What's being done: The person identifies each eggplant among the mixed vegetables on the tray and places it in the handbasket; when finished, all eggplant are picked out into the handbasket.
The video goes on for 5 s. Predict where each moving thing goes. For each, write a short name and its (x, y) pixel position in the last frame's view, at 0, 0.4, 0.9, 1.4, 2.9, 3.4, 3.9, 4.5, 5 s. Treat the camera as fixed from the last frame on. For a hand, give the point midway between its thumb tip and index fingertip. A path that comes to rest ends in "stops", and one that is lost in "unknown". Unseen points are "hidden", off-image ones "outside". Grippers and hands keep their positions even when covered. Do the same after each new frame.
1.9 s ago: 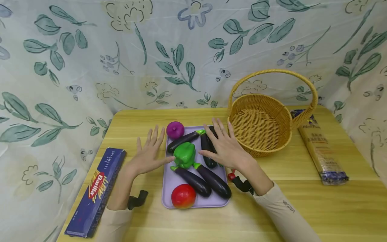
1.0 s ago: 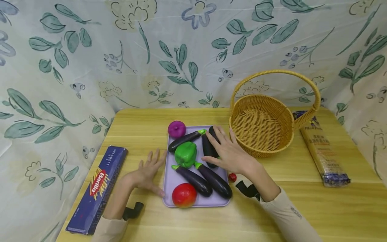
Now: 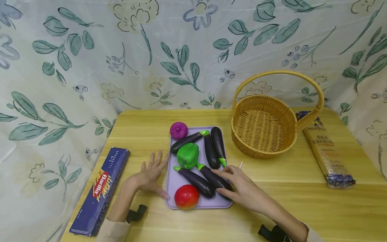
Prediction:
dark purple eggplant: (215, 180) (215, 181) (214, 180) (214, 182) (267, 119) (266, 117) stops
right hand: (217, 181) (215, 182) (215, 181) (216, 183) (270, 116) (269, 114) stops

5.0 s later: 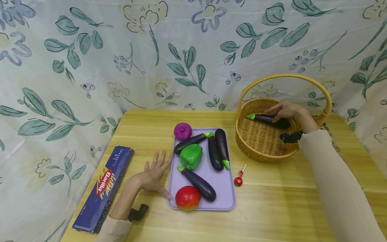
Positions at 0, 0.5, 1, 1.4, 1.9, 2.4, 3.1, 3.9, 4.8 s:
dark purple eggplant: (198, 184) (198, 184) (198, 184) (198, 184) (198, 184) (198, 182) (198, 182) (229, 170) (267, 121)
right hand: (272, 117) (261, 110) (225, 154) (209, 183) (204, 186) (203, 186) (203, 186) (238, 173) (276, 121)

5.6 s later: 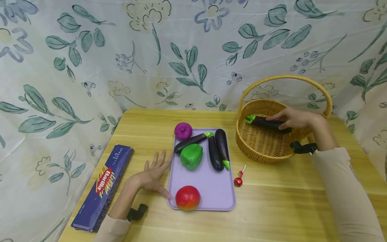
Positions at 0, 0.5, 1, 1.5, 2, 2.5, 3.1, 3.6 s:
right hand: (275, 124) (274, 125) (272, 127) (273, 128) (273, 129) (272, 127) (258, 118) (230, 128)

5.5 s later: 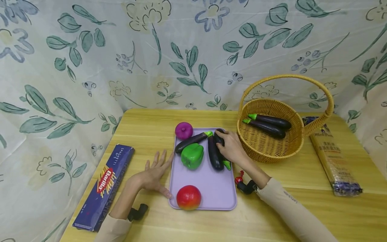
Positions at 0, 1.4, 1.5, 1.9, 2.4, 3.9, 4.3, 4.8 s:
dark purple eggplant: (221, 144) (220, 143) (220, 141) (221, 136) (242, 123) (264, 131) stops
right hand: (219, 137) (219, 132) (219, 130) (221, 123) (240, 112) (255, 126) stops

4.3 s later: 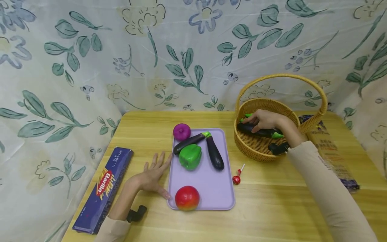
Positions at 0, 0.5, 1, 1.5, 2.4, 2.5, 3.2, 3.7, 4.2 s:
dark purple eggplant: (259, 131) (258, 132) (257, 131) (257, 130) (249, 130) stops
right hand: (250, 128) (252, 127) (252, 127) (252, 127) (246, 119) (242, 121) (217, 145) (216, 148) (215, 148)

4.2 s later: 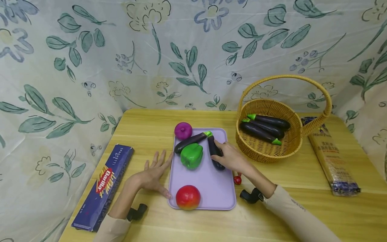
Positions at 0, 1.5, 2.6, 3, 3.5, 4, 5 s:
dark purple eggplant: (215, 152) (249, 128) (265, 134) (263, 137) (257, 143) stops
right hand: (216, 148) (249, 126) (267, 133) (265, 137) (263, 139) (259, 138) (213, 130)

